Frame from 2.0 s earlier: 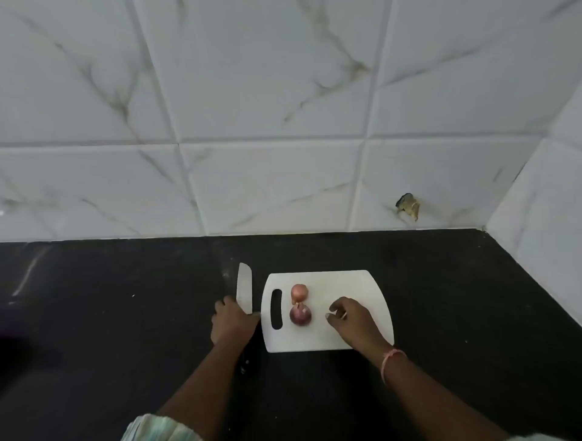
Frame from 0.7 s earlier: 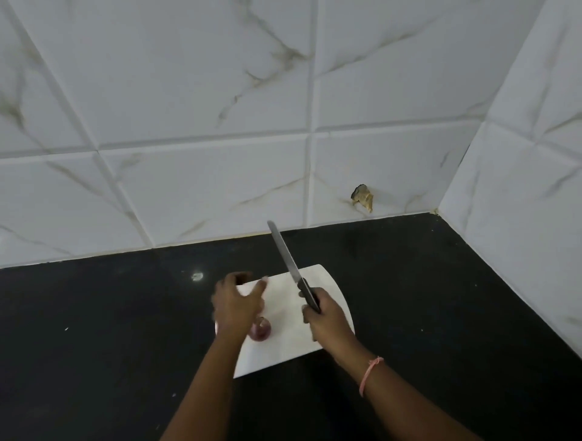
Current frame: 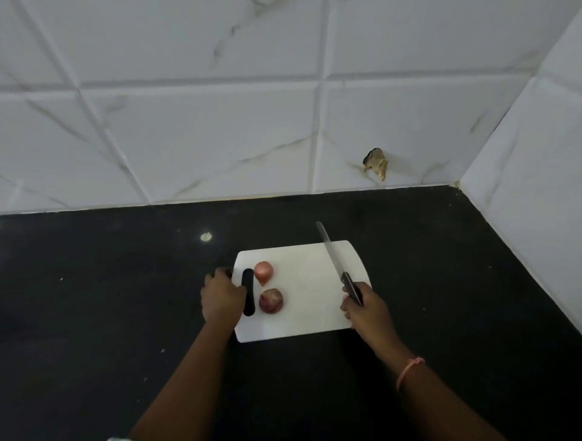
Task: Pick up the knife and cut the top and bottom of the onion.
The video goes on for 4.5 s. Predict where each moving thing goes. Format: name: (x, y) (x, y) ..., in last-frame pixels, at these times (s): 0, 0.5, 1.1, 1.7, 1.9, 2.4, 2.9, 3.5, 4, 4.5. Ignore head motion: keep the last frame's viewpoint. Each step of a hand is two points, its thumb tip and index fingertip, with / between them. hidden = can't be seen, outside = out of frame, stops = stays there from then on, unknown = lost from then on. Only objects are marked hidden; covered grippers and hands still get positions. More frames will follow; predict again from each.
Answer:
black-handled kitchen knife: (338, 265) (361, 275) (361, 275) (387, 267) (378, 282) (363, 283) (362, 280) (363, 282) (360, 289) (361, 289)
small light pink onion: (263, 271) (294, 273) (294, 268) (348, 287) (348, 287) (345, 286) (345, 286) (347, 287) (348, 288) (335, 279)
white plastic cutting board: (302, 290) (322, 298) stops
left hand: (242, 286)/(229, 272) (296, 276)/(299, 260) (300, 271)/(295, 258) (357, 289)/(348, 274) (355, 294)/(347, 276) (351, 293)/(344, 275) (351, 293)/(345, 276) (353, 295)/(348, 278) (356, 296)/(351, 280) (339, 284)/(333, 263)
right hand: (345, 299)/(341, 289) (368, 314)/(363, 303) (366, 312)/(362, 302) (388, 301)/(381, 299) (387, 306)/(384, 307) (375, 314)/(378, 320) (371, 305)/(377, 314) (373, 303)/(380, 312) (369, 312)/(377, 317) (370, 313)/(377, 317)

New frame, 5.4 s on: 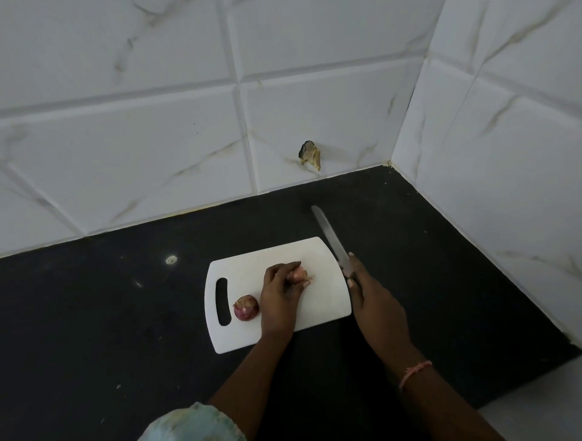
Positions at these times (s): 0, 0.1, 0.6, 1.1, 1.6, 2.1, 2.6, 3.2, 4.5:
black-handled kitchen knife: (339, 251) (323, 259) (314, 268) (311, 266) (312, 267) (317, 272) (311, 274) (331, 254) (245, 249)
small light pink onion: (296, 275) (295, 276) (300, 274) (300, 275) (302, 275) (306, 274) (301, 276) (288, 277) (218, 271)
left hand: (306, 283)/(299, 263) (306, 283)/(298, 265) (301, 279)/(297, 263) (301, 277)/(299, 264) (303, 278)/(303, 265) (302, 281)/(299, 267) (309, 284)/(302, 265) (300, 284)/(287, 261) (225, 265)/(218, 253)
right hand: (350, 280)/(354, 250) (336, 286)/(338, 255) (327, 293)/(329, 260) (322, 287)/(319, 256) (325, 287)/(320, 256) (329, 295)/(330, 263) (329, 298)/(323, 265) (341, 285)/(344, 258) (276, 250)/(260, 239)

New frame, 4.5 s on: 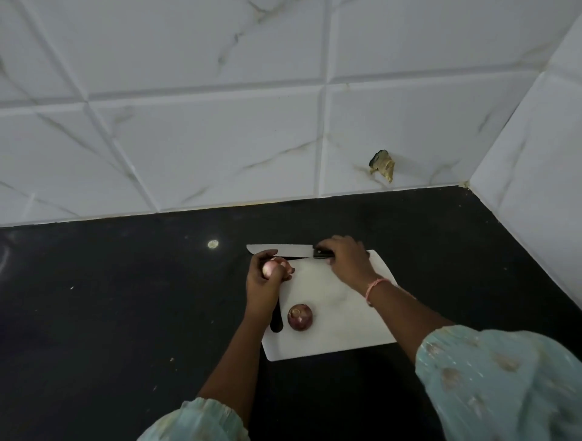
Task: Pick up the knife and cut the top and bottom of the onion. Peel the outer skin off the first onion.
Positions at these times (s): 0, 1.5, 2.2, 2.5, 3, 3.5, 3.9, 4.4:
black-handled kitchen knife: (300, 251) (319, 247) stops
small light pink onion: (276, 269) (360, 270) (369, 253) stops
papery pink onion skin: hidden (416, 273) (438, 273) stops
left hand: (283, 265)/(278, 251) (357, 257)/(370, 273) (356, 248)/(369, 240) (361, 246)/(367, 246) (362, 243)/(368, 250) (361, 239)/(365, 244) (370, 245)/(381, 243) (360, 244)/(387, 252)
right hand: (332, 258)/(318, 243) (396, 269)/(404, 249) (380, 258)/(380, 248) (377, 258)/(378, 249) (376, 257)/(375, 248) (371, 255)/(368, 236) (378, 247)/(376, 246) (365, 252)/(368, 251)

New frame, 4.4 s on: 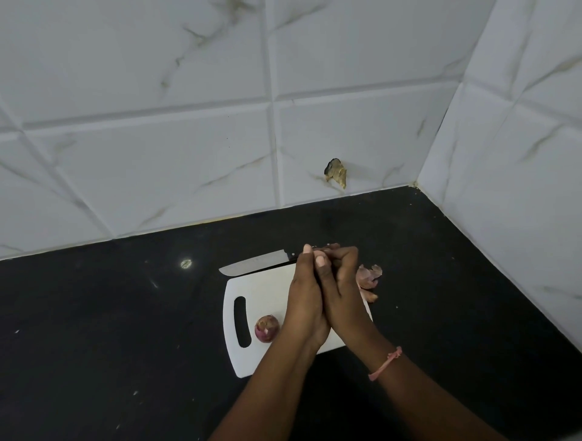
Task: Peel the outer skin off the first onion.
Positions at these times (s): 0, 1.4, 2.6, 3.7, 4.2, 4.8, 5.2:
small light pink onion: (318, 257) (317, 265) (309, 268) (309, 260) (308, 262) (304, 261) (302, 263)
left hand: (313, 250)/(339, 255) (304, 252)/(329, 250) (305, 264)/(321, 249) (313, 259)/(310, 245) (305, 260)/(308, 247) (301, 255)/(303, 246) (300, 260)/(299, 248)
right hand: (317, 257)/(320, 257) (326, 249)/(325, 257) (322, 271)/(323, 272) (320, 265)/(319, 248) (319, 266)/(318, 256) (317, 263)/(316, 255) (316, 266)/(314, 261)

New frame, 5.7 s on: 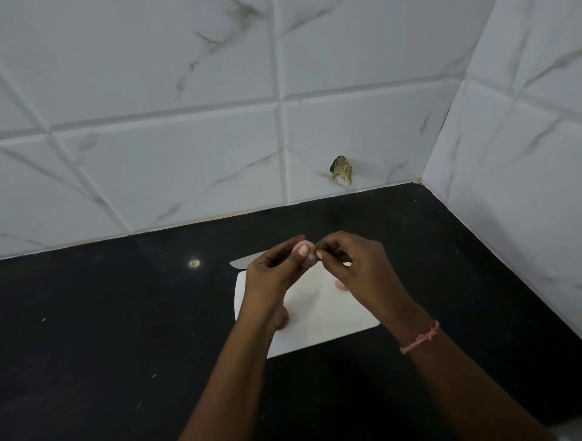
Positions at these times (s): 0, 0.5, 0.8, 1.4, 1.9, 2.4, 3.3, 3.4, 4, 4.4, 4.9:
black-handled kitchen knife: (257, 257) (257, 257) (257, 257) (257, 257) (257, 257) (257, 257) (257, 257) (257, 257) (257, 257) (257, 257) (274, 245)
small light pink onion: (305, 253) (289, 242) (272, 264) (298, 254) (297, 246) (296, 245) (292, 247) (291, 244) (293, 238) (257, 260) (257, 276)
left hand: (307, 252)/(304, 240) (287, 237)/(290, 232) (269, 260)/(272, 258) (287, 243)/(302, 236) (289, 247)/(299, 230) (286, 247)/(297, 230) (286, 248)/(292, 231) (287, 246)/(292, 229) (297, 249)/(289, 225) (262, 260)/(255, 246) (255, 270)/(257, 269)
right hand: (320, 253)/(317, 248) (373, 247)/(370, 244) (340, 292)/(329, 283) (297, 256)/(299, 237) (305, 251)/(308, 239) (304, 253)/(308, 235) (304, 250)/(306, 245) (317, 246)/(319, 243) (301, 238)/(301, 230) (312, 242)/(307, 234) (308, 251)/(306, 246)

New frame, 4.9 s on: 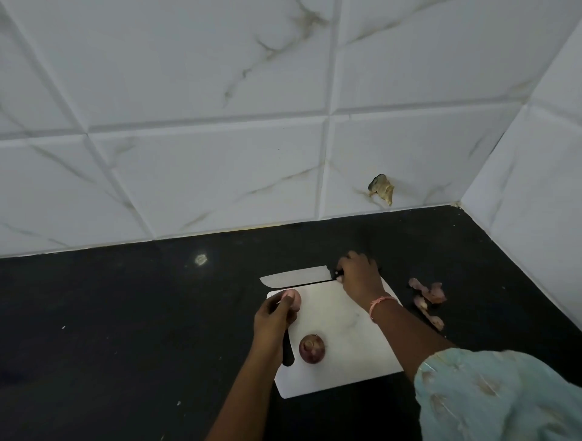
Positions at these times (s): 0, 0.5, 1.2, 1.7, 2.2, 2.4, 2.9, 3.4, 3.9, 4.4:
black-handled kitchen knife: (319, 274) (438, 345) (441, 359) (406, 339) (399, 335) (401, 341) (395, 340) (392, 346) (404, 318) (335, 290)
small light pink onion: (291, 300) (327, 284) (362, 315) (357, 312) (357, 316) (358, 316) (358, 318) (355, 312) (357, 314) (319, 284)
left hand: (290, 294)/(291, 292) (321, 281)/(326, 278) (363, 316)/(358, 307) (363, 308)/(355, 307) (363, 323)/(354, 309) (362, 325)/(354, 311) (363, 327)/(351, 312) (353, 312)/(348, 307) (363, 319)/(350, 304) (321, 294)/(318, 271)
right hand: (342, 274)/(339, 268) (381, 307)/(378, 318) (388, 343)/(389, 353) (377, 342)/(383, 356) (380, 333)/(385, 337) (384, 342)/(391, 350) (386, 338)/(391, 339) (379, 363)/(386, 362) (397, 334)/(400, 336) (349, 295)/(345, 279)

